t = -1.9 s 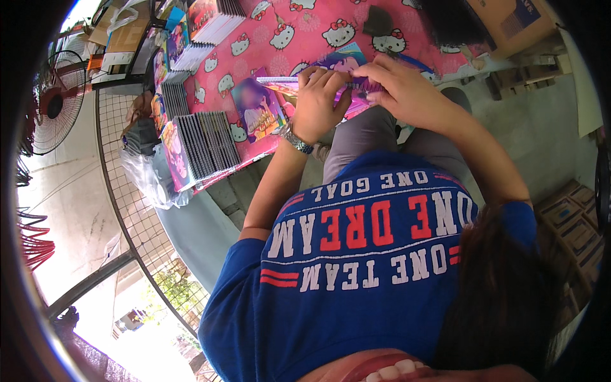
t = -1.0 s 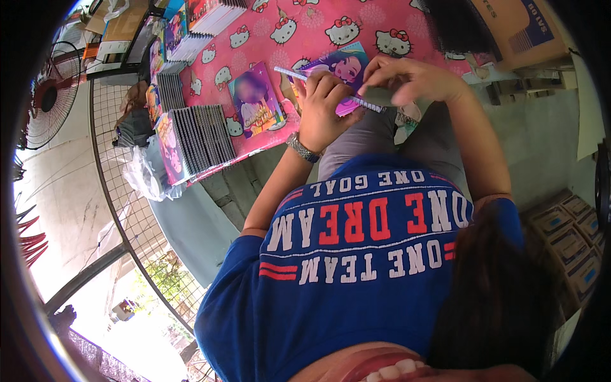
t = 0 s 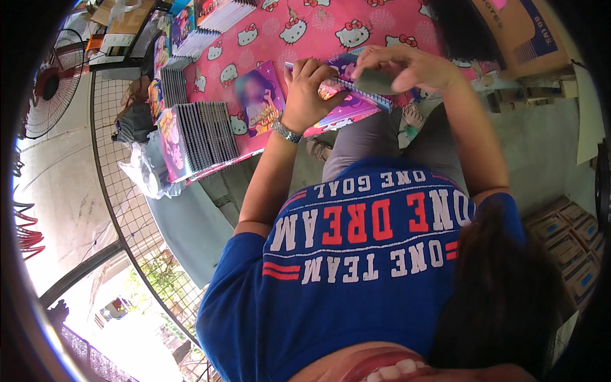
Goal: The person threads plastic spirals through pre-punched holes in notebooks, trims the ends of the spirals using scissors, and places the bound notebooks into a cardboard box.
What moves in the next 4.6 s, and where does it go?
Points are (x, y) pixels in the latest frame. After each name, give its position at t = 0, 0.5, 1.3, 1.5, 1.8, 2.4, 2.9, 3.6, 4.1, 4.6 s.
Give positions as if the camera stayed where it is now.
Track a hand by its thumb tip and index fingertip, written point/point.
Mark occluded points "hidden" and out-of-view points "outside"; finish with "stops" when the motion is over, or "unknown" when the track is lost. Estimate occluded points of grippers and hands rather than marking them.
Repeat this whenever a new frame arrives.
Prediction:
purple Glam Girl notebook: (339, 97) (348, 98) (353, 93) (352, 91) (353, 86) (343, 66) (343, 62) (263, 100) stops
purple Glam Girl notebook: (342, 67) (342, 67) (342, 67) (342, 67) (342, 67) (342, 67) (342, 67) (342, 67) (350, 84) (330, 74)
dark green rubber pad: (375, 81) (372, 74) (339, 67) (337, 68) (364, 33) (389, 25) stops
blue-handled cutters: (417, 82) (417, 82) (417, 82) (417, 82) (417, 82) (366, 86) (324, 111) (432, 71) stops
black plastic spiral: (363, 93) (366, 90) (355, 83) (355, 86) (352, 76) (338, 43) (336, 44) hidden hidden hidden
left hand: (343, 95)/(336, 78) (352, 96)/(342, 78) (317, 81)/(315, 69) (315, 81)/(313, 67) (312, 77)/(309, 66) (300, 79)/(296, 66) (302, 84)/(298, 70) (292, 58)/(294, 44) (342, 62)/(339, 51) (338, 81)/(347, 72)
right hand: (385, 91)/(358, 72) (385, 89)/(359, 71) (357, 66)/(329, 59) (357, 69)/(330, 63) (366, 47)/(357, 30) (374, 107)/(378, 72) (329, 115)/(317, 102) (436, 37)/(439, 23) (455, 16)/(457, 8) (450, 8)/outside

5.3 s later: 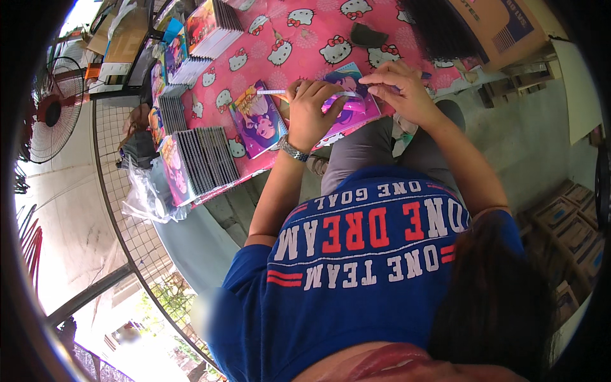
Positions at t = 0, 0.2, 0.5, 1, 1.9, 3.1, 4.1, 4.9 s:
purple Glam Girl notebook: (307, 96) (309, 97) (306, 100) (307, 98) (276, 109) (289, 151) (292, 160) (278, 130)
dark green rubber pad: (368, 36) (368, 36) (368, 36) (368, 36) (355, 40) (370, 77) (369, 56) (364, 61)
black plastic spiral: (382, 88) (378, 92) (372, 94) (369, 91) hidden (362, 94) (362, 64) (331, 93)
left hand: (344, 99)/(340, 90) (343, 99)/(340, 90) (343, 98)/(340, 89) (343, 97)/(341, 87) (347, 117)/(348, 102) (365, 100)/(348, 78) (348, 87)/(337, 76) (333, 102)/(324, 92)
right hand: (371, 91)/(362, 83) (371, 95)/(362, 87) (372, 98)/(362, 88) (376, 95)/(363, 86) (352, 50)/(360, 32) (372, 79)/(354, 70) (357, 53)/(355, 44) (336, 95)/(340, 89)

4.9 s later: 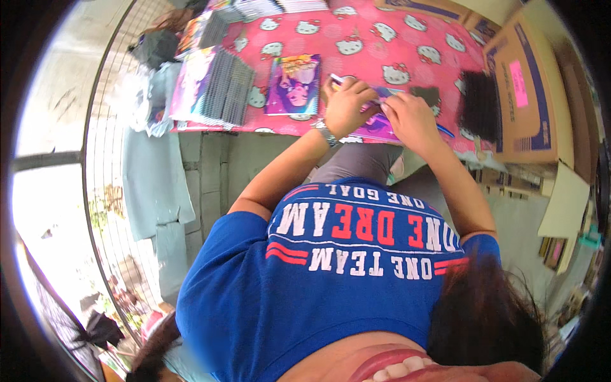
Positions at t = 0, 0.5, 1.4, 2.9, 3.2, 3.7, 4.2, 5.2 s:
purple Glam Girl notebook: (361, 99) (377, 114) (390, 124) (377, 93) (381, 97) (378, 97) (329, 80) (290, 84)
dark green rubber pad: (425, 97) (423, 87) (410, 103) (428, 95) stops
blue-handled cutters: (443, 130) (443, 130) (443, 130) (405, 126) (361, 123) (359, 125) (411, 130) (429, 141)
black plastic spiral: (384, 103) (392, 118) (399, 122) (376, 75) (381, 81) (376, 84) hidden hidden
left hand: (377, 111)/(375, 98) (372, 110)/(369, 95) (371, 107)/(371, 92) (345, 92)/(340, 87) (346, 102)/(342, 94) (342, 106)/(343, 98) (287, 87)/(286, 82) (381, 88)/(385, 82)
right hand: (388, 107)/(391, 104) (417, 98)/(413, 86) (408, 117)/(391, 99) (403, 136)/(411, 111) (367, 136)/(368, 105) (364, 136)/(365, 106) (405, 137)/(411, 116) (502, 103)/(506, 92)

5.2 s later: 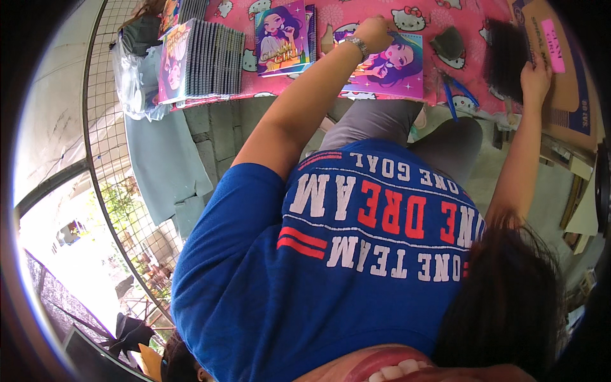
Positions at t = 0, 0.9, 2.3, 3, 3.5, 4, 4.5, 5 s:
purple Glam Girl notebook: (382, 65) (368, 54) (374, 55) (377, 49) (379, 63) (387, 67) (384, 67) (388, 50)
dark green rubber pad: (447, 43) (447, 43) (443, 68) (449, 68) (423, 57) (441, 47) (404, 33) (449, 32)
black plastic spiral: (520, 65) (438, 70) (420, 73) (419, 71) (409, 62) (417, 65) (404, 51) (397, 34)
left hand: (390, 36)/(394, 29) (407, 66)/(411, 51) (411, 80)/(410, 61) (409, 81)/(410, 54) (391, 62)/(392, 35) (390, 58)/(392, 34) (371, 42)/(369, 26) (361, 34)/(357, 22)
right hand: (530, 59)/(533, 47) (442, 81)/(436, 63) (449, 75)/(426, 61) (446, 62)/(426, 50) (432, 49)/(414, 40) (435, 47)/(414, 32) (405, 34)/(393, 26) (448, 50)/(457, 35)

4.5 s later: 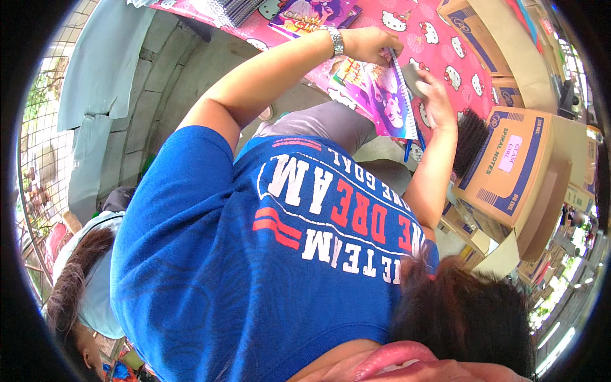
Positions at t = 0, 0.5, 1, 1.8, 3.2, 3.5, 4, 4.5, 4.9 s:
purple Glam Girl notebook: (390, 93) (404, 84) (406, 73) (408, 74) (367, 34) (320, 11) stops
purple Glam Girl notebook: (355, 84) (355, 84) (355, 84) (355, 84) (355, 84) (355, 84) (371, 88) (394, 75) (399, 75)
dark green rubber pad: (413, 80) (436, 100) (427, 102) stops
blue-handled cutters: (413, 146) (413, 146) (398, 95) (383, 96) (413, 129) (416, 141) stops
black plastic spiral: (403, 91) (411, 77) (412, 62) (416, 63) (384, 38) hidden hidden hidden hidden
left hand: (386, 68)/(394, 57) (385, 58)/(389, 48) (383, 52)/(386, 39) (377, 53)/(376, 44) (378, 6)/outside (371, 22)/(380, 10) (385, 78)/(389, 71) (393, 93)/(405, 96) (401, 104)/(412, 102)
right hand: (416, 82)/(408, 70) (427, 111)/(440, 105) (384, 105)/(406, 88) (387, 93)/(382, 80) (401, 135)/(415, 117) (437, 130)/(445, 125) (464, 127)/(465, 128) (464, 126)/(463, 128) (469, 130)/(477, 127)

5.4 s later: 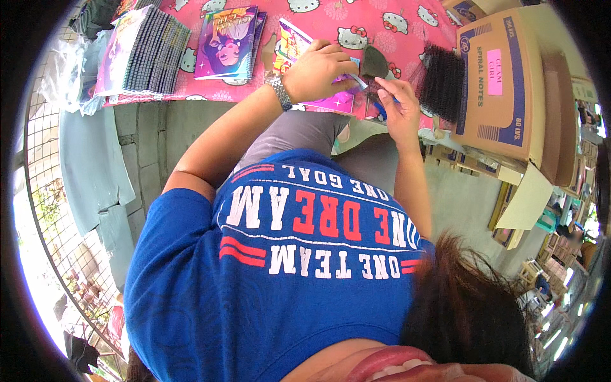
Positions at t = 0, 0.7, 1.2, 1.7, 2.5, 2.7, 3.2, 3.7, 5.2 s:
purple Glam Girl notebook: (320, 57) (319, 60) (321, 58) (325, 60) (333, 70) (332, 75) (328, 77) (322, 71) (328, 80)
dark green rubber pad: (374, 63) (374, 63) (377, 65) (377, 93) (387, 106) (375, 91) (372, 79) hidden (364, 80)
black plastic spiral: (384, 89) (379, 94) (366, 95) (352, 97) (353, 105) (350, 97) (355, 93) (345, 72) (348, 92)
left hand: (348, 85)/(353, 73) (359, 91)/(370, 83) (344, 94)/(354, 85) (334, 97)/(342, 82) (339, 107)/(344, 90) (333, 92)/(339, 71) (331, 85)/(335, 66) (333, 79)/(336, 62) (325, 82)/(329, 65)
right hand: (379, 92)/(378, 80) (380, 98)/(380, 83) (374, 76)/(377, 59) (381, 103)/(361, 86) (406, 119)/(375, 99) (378, 107)/(356, 86) (387, 91)/(356, 70) (348, 82)/(354, 75) (362, 81)/(352, 75)

